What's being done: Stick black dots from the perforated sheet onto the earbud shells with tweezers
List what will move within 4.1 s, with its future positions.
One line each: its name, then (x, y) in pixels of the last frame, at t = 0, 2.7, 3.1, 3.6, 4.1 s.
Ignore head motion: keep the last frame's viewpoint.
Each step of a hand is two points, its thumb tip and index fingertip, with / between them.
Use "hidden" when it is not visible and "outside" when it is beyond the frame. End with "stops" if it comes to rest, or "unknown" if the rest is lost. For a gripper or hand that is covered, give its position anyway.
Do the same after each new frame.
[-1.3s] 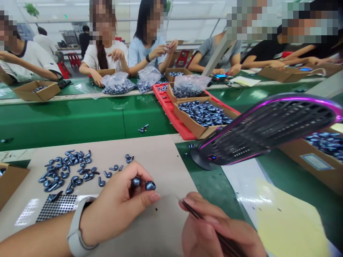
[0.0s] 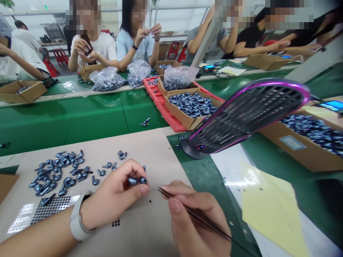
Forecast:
black tweezers: (201, 218) (153, 189) (159, 195) (150, 213) (144, 237)
pair of blue earbud shells: (137, 181) (40, 209) (82, 205) (101, 209) (107, 211)
left hand: (148, 187)/(145, 182) (42, 200)/(59, 198) (93, 207)/(96, 190) (95, 209)/(106, 201) (99, 212)/(111, 205)
right hand: (170, 198)/(177, 204) (133, 187)/(141, 187) (131, 188)/(139, 190) (124, 204)/(129, 204) (119, 222)/(115, 229)

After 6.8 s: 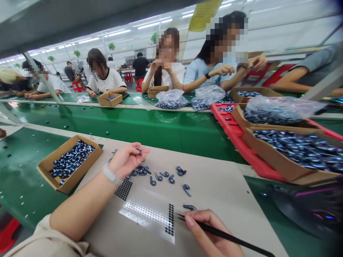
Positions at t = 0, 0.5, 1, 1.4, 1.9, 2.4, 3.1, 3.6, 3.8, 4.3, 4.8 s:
black tweezers: (225, 236) (228, 235) (232, 235) (225, 235) (224, 230) (196, 227) (195, 226) (203, 222) (201, 222) (199, 222) (201, 234)
pair of blue earbud shells: hidden hidden (141, 136) (152, 188) (152, 189) (155, 210) stops
left hand: (140, 153)/(140, 148) (118, 127)/(116, 126) (140, 134)/(140, 135) (159, 190)/(159, 187) (155, 188)/(154, 188) (165, 215)/(162, 207) (166, 216)/(165, 209) (162, 216)/(163, 212) (163, 218)/(163, 214) stops

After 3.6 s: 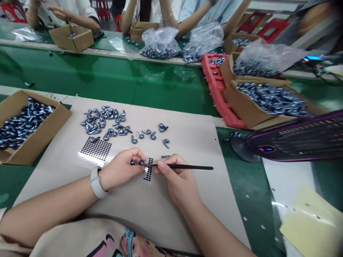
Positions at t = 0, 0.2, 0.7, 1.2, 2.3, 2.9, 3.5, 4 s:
black tweezers: (181, 166) (179, 167) (178, 167) (178, 175) (179, 190) (179, 192) (178, 190) (178, 188)
right hand: (158, 161)/(162, 166) (155, 161)/(159, 166) (153, 162)/(158, 168) (152, 166)/(156, 171) (152, 172)/(152, 178) (152, 173)/(155, 182) (151, 173)/(152, 180) (152, 173)/(153, 179)

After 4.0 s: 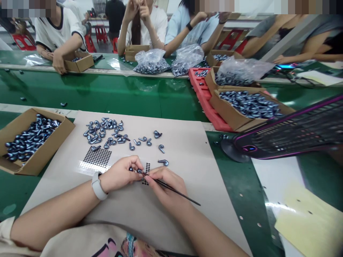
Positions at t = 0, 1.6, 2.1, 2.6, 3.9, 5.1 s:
black tweezers: (171, 188) hidden hidden (166, 171) (172, 169) (197, 161)
blue earbud shell: (163, 162) (163, 162) (163, 162) (163, 162) hidden (162, 149)
left hand: (145, 176)/(142, 171) (56, 109)/(57, 109) (86, 101)/(84, 98) (127, 120)/(131, 118) (52, 125)/(59, 121) (165, 150)/(169, 151)

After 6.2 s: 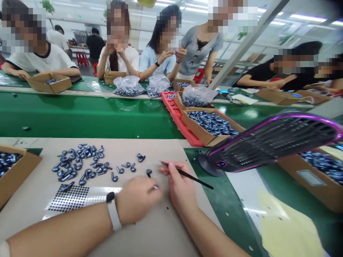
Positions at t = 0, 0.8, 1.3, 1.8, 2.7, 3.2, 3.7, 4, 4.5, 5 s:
black tweezers: (186, 175) (171, 253) (165, 180) (159, 184) (159, 192) (159, 195) (168, 187) (154, 166) (161, 183) (157, 188)
blue earbud shell: (154, 188) (149, 191) (146, 193) (143, 187) hidden hidden (138, 185) (134, 179) (129, 178) (130, 180)
blue earbud shell: (149, 172) (149, 172) (149, 172) (149, 175) (144, 180) (144, 183) (145, 184) (141, 185) hidden hidden
blue earbud shell: (141, 158) (141, 158) (141, 158) (141, 158) (141, 158) (141, 158) (141, 158) (141, 157) (147, 167) (144, 173)
left hand: (158, 192)/(163, 196) (167, 243)/(173, 236) (149, 193)/(152, 188) (148, 188)/(149, 187) (141, 185)/(147, 176) (139, 184)/(147, 185) (141, 185)/(145, 183) (138, 184)/(140, 180) (145, 173)/(139, 171) (147, 176)/(145, 172)
right hand: (171, 161)/(168, 164) (152, 242)/(137, 250) (154, 170)/(153, 168) (151, 178)/(151, 178) (152, 185)/(152, 187) (151, 187)/(153, 190) (152, 178)/(154, 178) (142, 161)/(144, 154) (149, 169)/(148, 172) (149, 175)/(144, 181)

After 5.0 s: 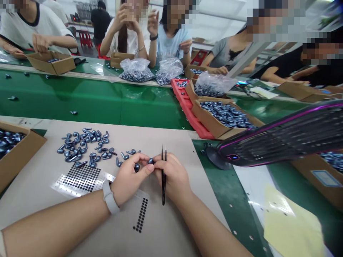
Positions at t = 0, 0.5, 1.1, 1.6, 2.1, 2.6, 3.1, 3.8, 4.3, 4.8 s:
black tweezers: (163, 176) (169, 172) (175, 169) (171, 175) (165, 182) (160, 173) (190, 162) (167, 161) (157, 171) (157, 164)
pile of blue earbud shells: (86, 146) (86, 146) (86, 146) (86, 146) (86, 146) (86, 146) (86, 146) (86, 146) (93, 146) (100, 138)
left hand: (154, 164)/(151, 161) (149, 161)/(146, 164) (149, 165)/(149, 163) (146, 163)/(145, 156) (150, 169)/(153, 163) (151, 167)/(152, 165) (152, 169)/(152, 167) outside (93, 160)/(86, 133) (104, 140)/(103, 129)
right hand: (155, 163)/(150, 169) (156, 161)/(159, 164) (152, 160)/(159, 159) (153, 162)/(157, 162) (152, 166)/(150, 167) (156, 166)/(153, 165) (173, 148)/(161, 147) (155, 151)/(151, 149) (150, 154)/(147, 143) (105, 133)/(112, 126)

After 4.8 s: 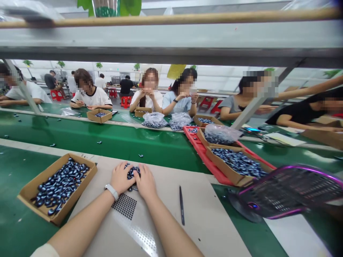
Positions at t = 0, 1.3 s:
pile of blue earbud shells: (132, 173) (122, 184)
right hand: (135, 170)/(140, 164) (94, 169)/(93, 164)

